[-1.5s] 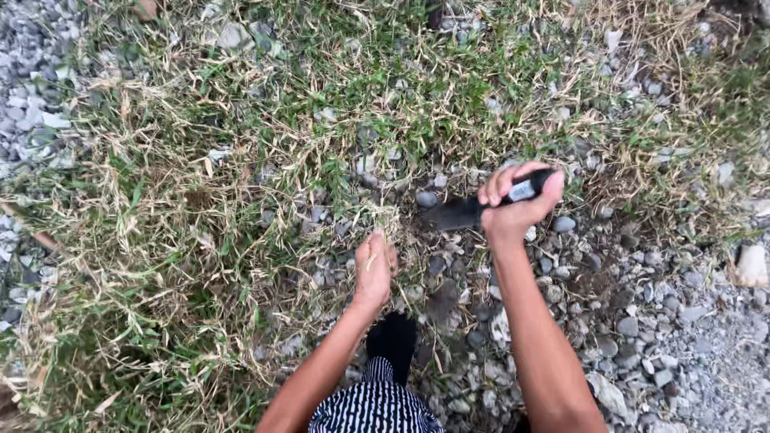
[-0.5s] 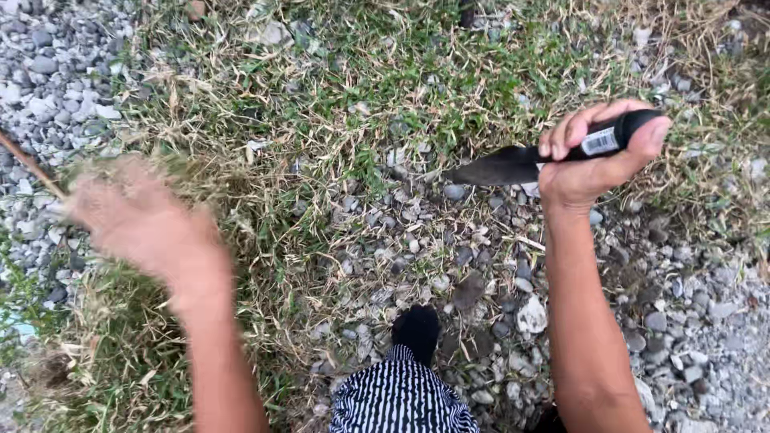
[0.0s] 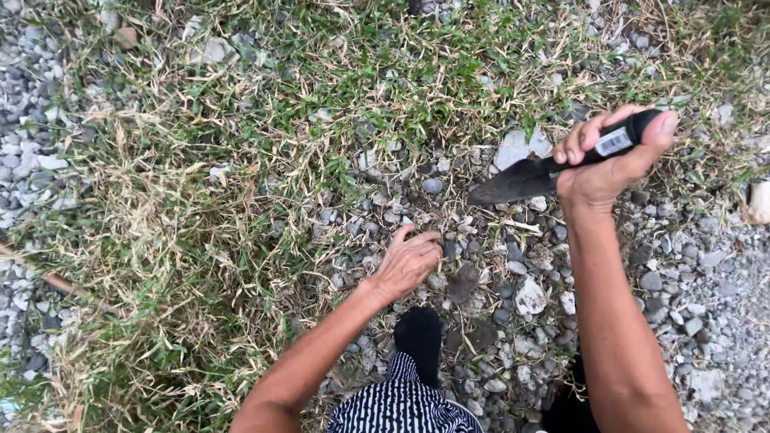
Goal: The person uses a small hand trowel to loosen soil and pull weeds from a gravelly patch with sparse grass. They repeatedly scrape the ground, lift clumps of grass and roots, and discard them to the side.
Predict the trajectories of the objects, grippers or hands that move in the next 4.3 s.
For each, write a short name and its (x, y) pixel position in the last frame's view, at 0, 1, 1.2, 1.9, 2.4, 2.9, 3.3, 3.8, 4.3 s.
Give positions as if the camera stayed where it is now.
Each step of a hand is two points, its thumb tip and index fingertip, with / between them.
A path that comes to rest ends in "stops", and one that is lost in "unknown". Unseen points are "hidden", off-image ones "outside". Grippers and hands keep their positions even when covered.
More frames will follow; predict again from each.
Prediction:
black hand trowel: (561, 161) (524, 154) (476, 174) (503, 118) (454, 91) (384, 109) (386, 107) (363, 105) (401, 85)
heap of pulled grass: (150, 295) (150, 295) (150, 295) (128, 353) (67, 381) stops
clump of green and dry grass: hidden hidden hidden hidden (339, 165) (350, 182) (349, 183) (348, 177) (360, 178)
left hand: (435, 251)/(434, 255) (245, 229)/(253, 240) (163, 255)/(144, 258) (130, 237)/(109, 233) (367, 170)/(332, 157) (362, 188)/(358, 192) (355, 191)/(358, 195) (362, 199)/(363, 199) (374, 182)/(367, 201)
right hand: (680, 130)/(613, 135) (609, 115)/(556, 123) (584, 122)/(533, 129) (629, 78)/(556, 87) (535, 52)/(490, 56) (442, 33)/(410, 42) (444, 22)/(413, 42) (414, 53)/(389, 61) (430, 60)/(406, 58)

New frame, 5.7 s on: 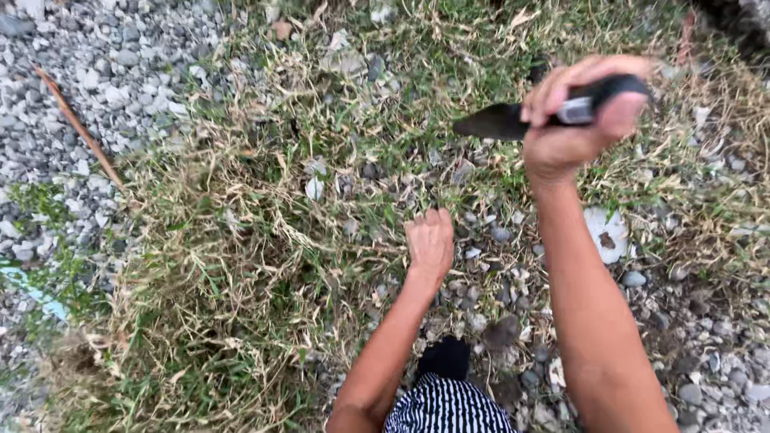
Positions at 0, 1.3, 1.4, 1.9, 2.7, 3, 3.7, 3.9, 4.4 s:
black hand trowel: (544, 113) (577, 132) (535, 165) (628, 166) (489, 163) (503, 188) (600, 89) (503, 116) (455, 158)
clump of green and dry grass: (427, 207) (454, 281) (443, 264) hidden hidden hidden hidden hidden hidden
tangle of grass runners: hidden hidden hidden hidden (321, 317) (291, 318) (325, 197) (351, 215) (352, 219)
left hand: (439, 224)/(439, 221) (470, 289)/(468, 285) (444, 284)/(443, 284) (389, 238)/(398, 183) (272, 276)/(291, 288) (267, 326)/(278, 339) (410, 179)/(382, 135) (404, 213)/(404, 210) (407, 247)/(408, 245)
right hand: (587, 110)/(544, 103) (639, 126)/(593, 109) (611, 138)/(579, 126) outside/(695, 143) (571, 127)/(527, 132) (603, 149)/(552, 154) (741, 77)/(671, 66) (606, 87)/(551, 84) (489, 125)/(473, 126)

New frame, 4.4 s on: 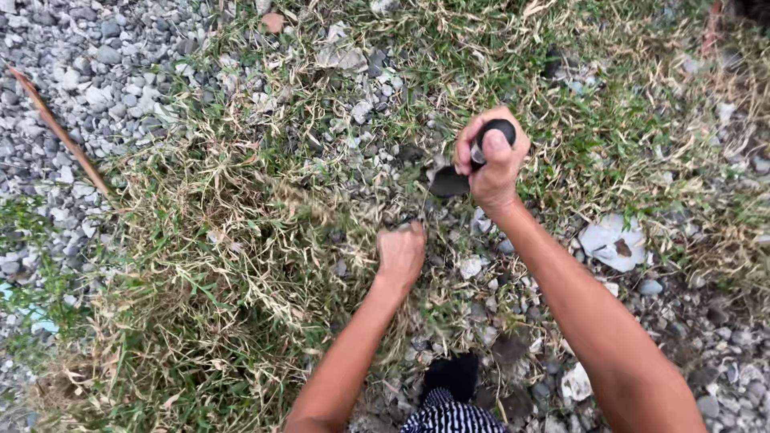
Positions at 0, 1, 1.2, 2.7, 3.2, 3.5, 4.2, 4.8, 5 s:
black hand trowel: (472, 164) (548, 199) (579, 190) (495, 212) (528, 186) (606, 151) (531, 156) (490, 175) (512, 139)
heap of pulled grass: (211, 283) (211, 283) (211, 283) (211, 283) (189, 310) (220, 266) stops
left hand: (412, 247)/(414, 245) (417, 239)/(388, 211) (440, 253)/(403, 217) (428, 262)/(436, 283) (222, 342)/(229, 344) (139, 307)/(138, 307) (470, 234)/(453, 247) (461, 241)/(451, 249) (441, 262)/(436, 269)
right hand: (511, 129)/(490, 128) (678, 177)/(609, 170) (695, 174)/(621, 168) (600, 163)/(552, 173) (654, 157)/(586, 159) (735, 127)/(655, 129) (614, 90)/(568, 114) (544, 120)/(512, 135) (573, 102)/(529, 117)

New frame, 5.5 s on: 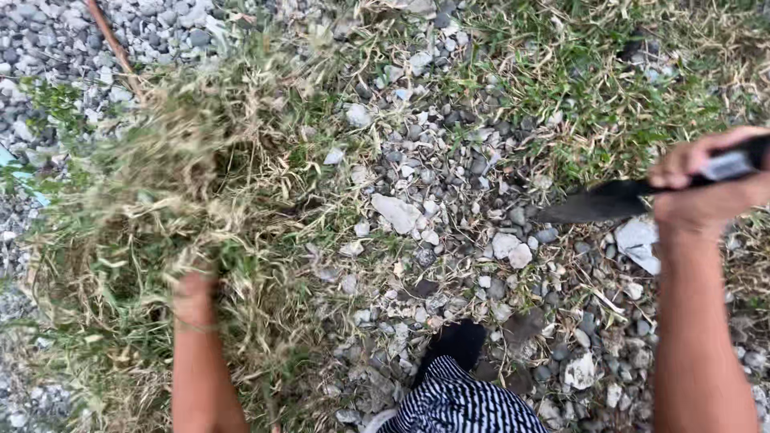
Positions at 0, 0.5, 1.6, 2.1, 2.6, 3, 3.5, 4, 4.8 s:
black hand trowel: (650, 185) (557, 196) (423, 227) (462, 212) (590, 205) (596, 230) (603, 238) (630, 220) (562, 243)
heap of pulled grass: (186, 216) (202, 243) (202, 243) (187, 251) (247, 301) stops
left hand: (227, 262)/(229, 231) (390, 215)/(400, 201) (410, 270)/(404, 279) (170, 277)/(165, 280) (449, 296)/(432, 252) (442, 293)/(436, 297) (162, 331)/(159, 348) (478, 313)/(485, 280) (220, 319)/(222, 316)
right hand: (763, 156)/(704, 168) (681, 167)/(613, 176) (462, 141)/(442, 162) (537, 153)/(501, 165) (702, 177)/(622, 183) (692, 199)/(627, 205) (722, 196)/(652, 199) (756, 180)/(670, 186) (614, 178)/(576, 199)

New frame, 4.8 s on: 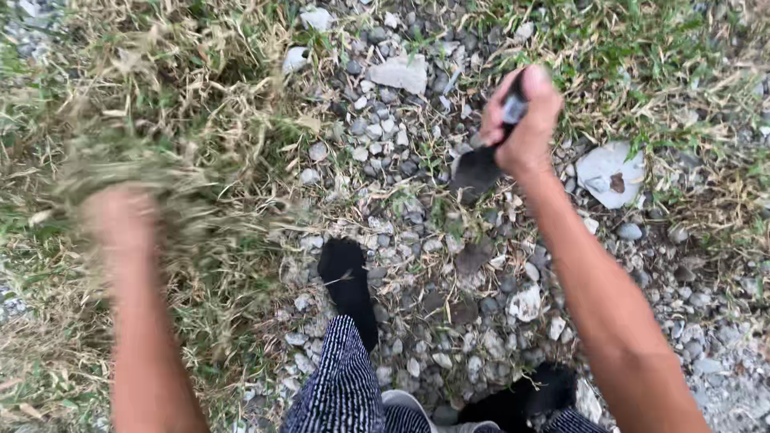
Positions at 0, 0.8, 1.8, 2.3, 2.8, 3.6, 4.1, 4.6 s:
black hand trowel: (493, 144) (599, 101) (617, 137) (664, 110) (741, 130) (659, 112) (566, 77) (712, 90)
left hand: (159, 204)/(163, 203) (469, 190)/(446, 173) (516, 220)/(520, 186) (540, 223)/(538, 224) (526, 232)/(524, 224) (457, 194)/(408, 170) (368, 171)/(376, 167) (228, 57)/(190, 79)
right hand: (548, 70)/(513, 98) (678, 33)/(616, 64) (709, 28)/(645, 72) outside/(708, 73) outside/(732, 101) (766, 49)/(675, 73) (644, 5)/(584, 33) outside/(757, 55)

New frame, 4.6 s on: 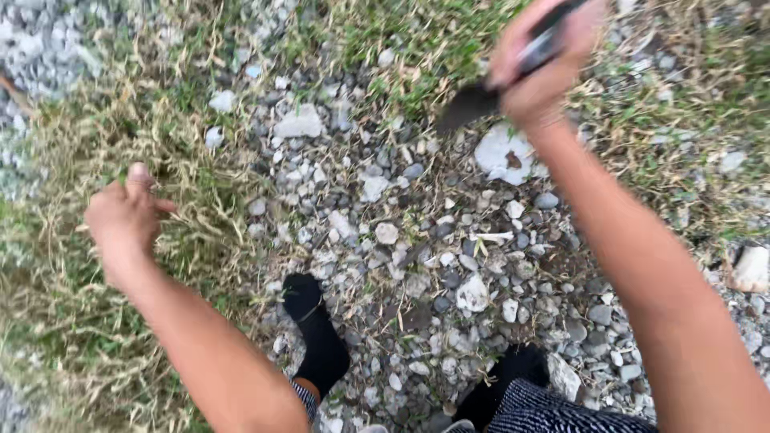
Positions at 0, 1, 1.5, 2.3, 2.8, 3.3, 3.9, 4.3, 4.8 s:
black hand trowel: (503, 82) outside outside outside outside outside outside outside outside
flat white stone with brown spot: (505, 154) (505, 154) (553, 275) (687, 311) stops
grass clump with roots: hidden hidden (653, 210) (644, 272) (644, 274) (585, 191) (608, 176) (549, 238) (398, 33)
left hand: (157, 172)/(138, 197) (526, 211)/(542, 151) (487, 273)/(512, 215) (645, 260)/(641, 262) (622, 290)/(611, 289) (582, 208)/(591, 188) (607, 195)/(603, 199) (554, 267)/(556, 269) (449, 47)/(449, 25)
right hand: (598, 10)/(522, 48) outside outside outside outside outside outside outside outside

